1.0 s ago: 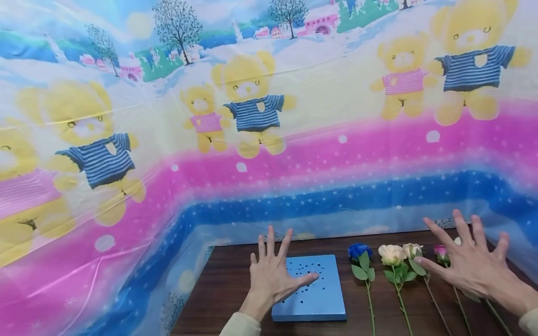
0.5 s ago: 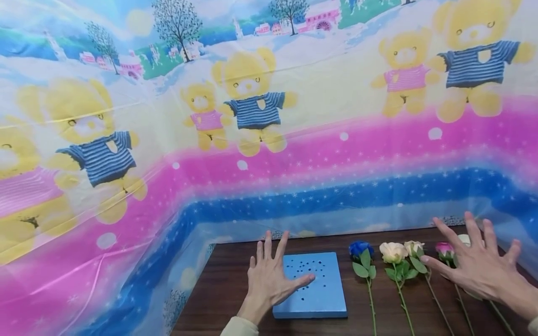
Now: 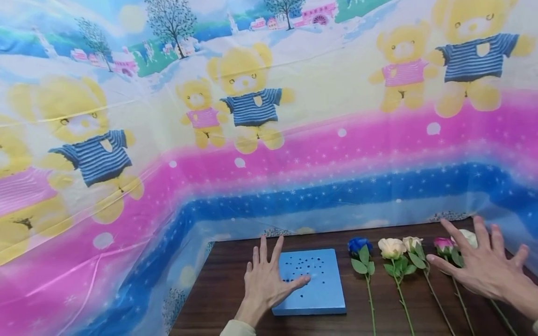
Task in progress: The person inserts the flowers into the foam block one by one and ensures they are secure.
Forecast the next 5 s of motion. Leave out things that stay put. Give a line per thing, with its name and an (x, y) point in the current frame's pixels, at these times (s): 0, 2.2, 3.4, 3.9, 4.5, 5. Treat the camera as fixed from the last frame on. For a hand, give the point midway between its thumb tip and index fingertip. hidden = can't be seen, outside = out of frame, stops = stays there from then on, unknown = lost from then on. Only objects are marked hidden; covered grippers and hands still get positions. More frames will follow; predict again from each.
large white rose: (479, 265) hidden hidden (459, 204) (452, 193) (430, 193)
left hand: (289, 250) (286, 277) stops

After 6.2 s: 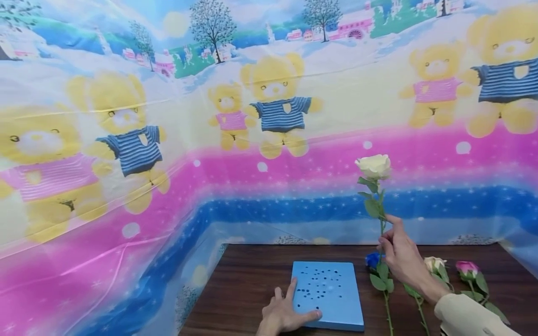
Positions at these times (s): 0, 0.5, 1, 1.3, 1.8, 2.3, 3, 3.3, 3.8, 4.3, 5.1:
large white rose: (379, 208) (353, 209) (333, 211) (323, 214) (311, 218) (303, 219) (302, 223) (302, 224) (301, 224) stops
right hand: (371, 223) (347, 224) (326, 228) (315, 230) (304, 233) (298, 234) (297, 239) (298, 240) (297, 243) (296, 243) (302, 237)

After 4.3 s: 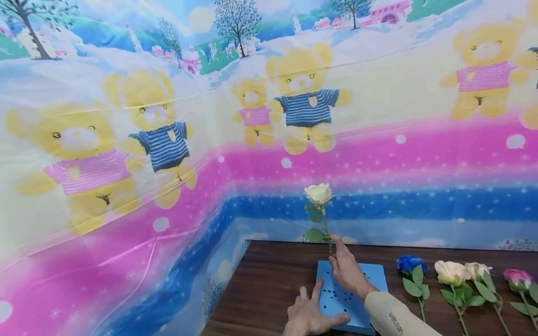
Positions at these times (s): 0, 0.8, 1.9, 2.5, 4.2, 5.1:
right hand: (321, 243) (328, 237) (421, 232) (464, 227) unknown

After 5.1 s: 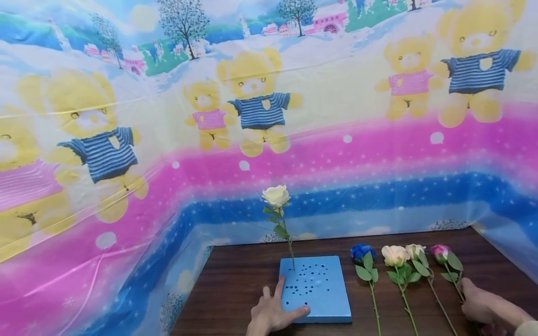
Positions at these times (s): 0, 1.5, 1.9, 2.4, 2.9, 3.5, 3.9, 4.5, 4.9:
deep pink rose: hidden (448, 228) (445, 207) (432, 201) (403, 203) (375, 208) (355, 210) (326, 218) (315, 221)

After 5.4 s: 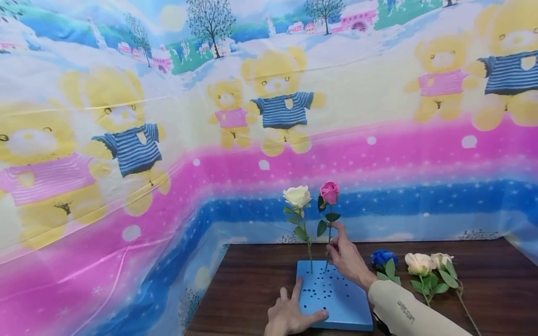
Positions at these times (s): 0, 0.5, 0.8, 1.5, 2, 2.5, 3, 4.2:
deep pink rose: (330, 225) (327, 229) (328, 231) (330, 230) (338, 229) (344, 231) stops
right hand: (319, 232) (316, 236) (318, 238) (317, 240) (322, 240) (328, 241) (336, 236) (410, 233)

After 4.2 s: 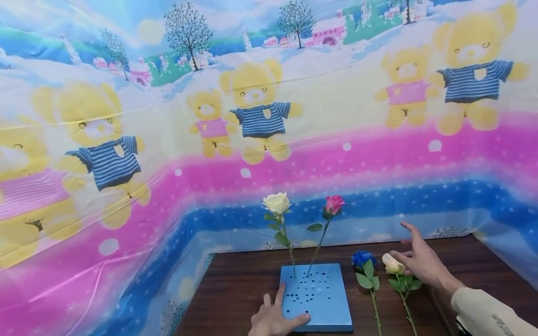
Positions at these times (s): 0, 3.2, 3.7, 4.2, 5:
small pale peach rose: hidden hidden hidden (431, 246) (419, 230)

